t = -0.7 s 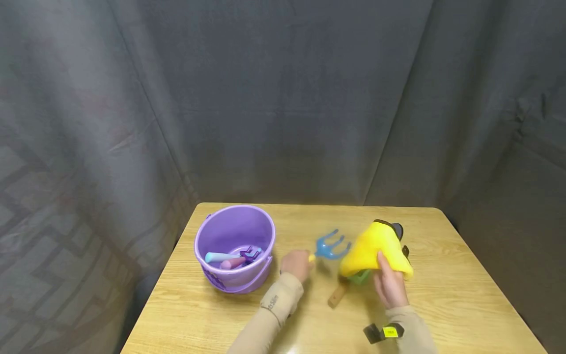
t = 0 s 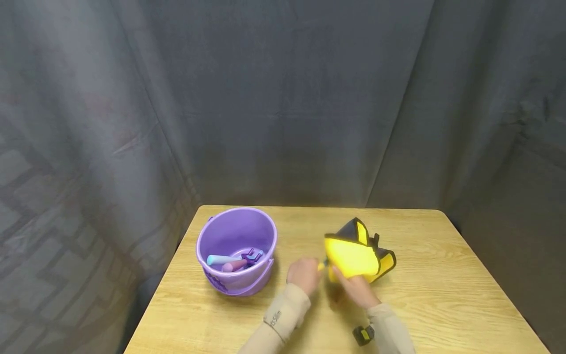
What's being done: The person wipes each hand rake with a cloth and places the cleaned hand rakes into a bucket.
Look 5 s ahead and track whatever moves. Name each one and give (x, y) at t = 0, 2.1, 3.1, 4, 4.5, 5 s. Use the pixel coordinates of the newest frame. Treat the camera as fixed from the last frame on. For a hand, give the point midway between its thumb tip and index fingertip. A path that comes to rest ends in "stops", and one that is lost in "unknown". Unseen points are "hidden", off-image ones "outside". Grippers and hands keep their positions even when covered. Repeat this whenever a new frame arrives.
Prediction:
yellow cloth with gray backing: (356, 256) hidden (384, 255) (394, 251) (372, 251) (360, 255)
blue hand rake with yellow handle: (325, 265) (335, 270) (336, 274) (328, 268) (328, 267) (321, 273)
left hand: (322, 276) (327, 285) (326, 290) (320, 284) (321, 284) (325, 282)

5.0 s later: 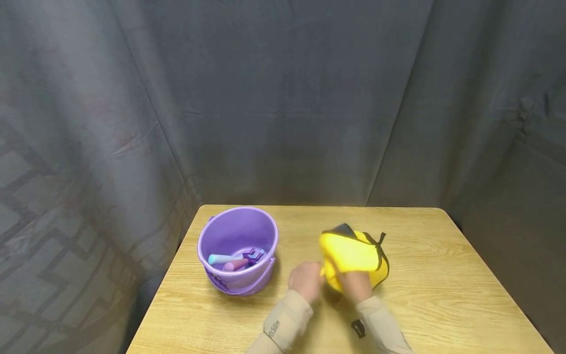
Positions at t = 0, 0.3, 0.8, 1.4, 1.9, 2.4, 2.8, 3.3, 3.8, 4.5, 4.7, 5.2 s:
yellow cloth with gray backing: (361, 253) (354, 255) (357, 255) (367, 255) (370, 254) (368, 253) (377, 251) (395, 259) (407, 256) (365, 261) (353, 261) (350, 261)
blue hand rake with yellow handle: (323, 271) (325, 271) (328, 274) (337, 275) (338, 276) (338, 275) (336, 275) (334, 276) (328, 270) (327, 266) (319, 273) (320, 274)
left hand: (326, 280) (327, 281) (328, 285) (331, 289) (332, 290) (331, 290) (329, 290) (325, 292) (320, 286) stops

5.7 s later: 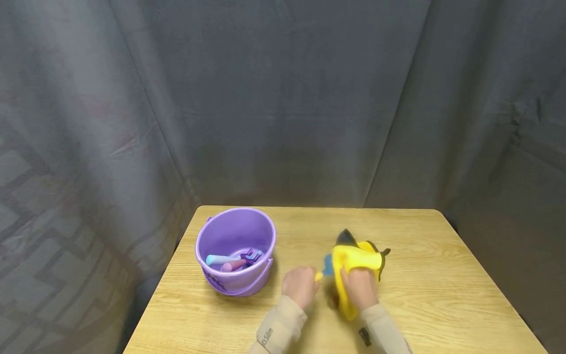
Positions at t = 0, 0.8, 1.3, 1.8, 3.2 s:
yellow cloth with gray backing: (355, 263) (357, 260) (365, 258) (375, 256) (328, 275)
right hand: (352, 281) (359, 270) (368, 261) (392, 252) (358, 248)

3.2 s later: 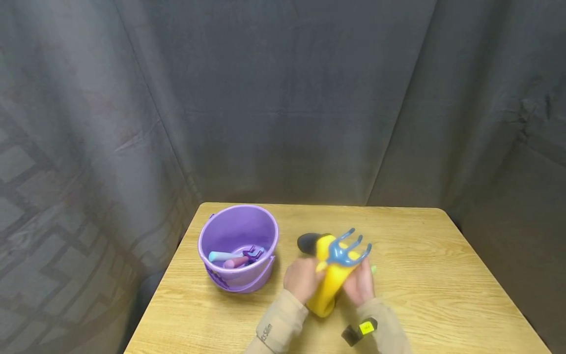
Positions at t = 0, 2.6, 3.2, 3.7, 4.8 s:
yellow cloth with gray backing: (331, 272) (354, 263) (340, 272) hidden (338, 268)
right hand: (361, 246) (381, 250) (367, 250) unknown

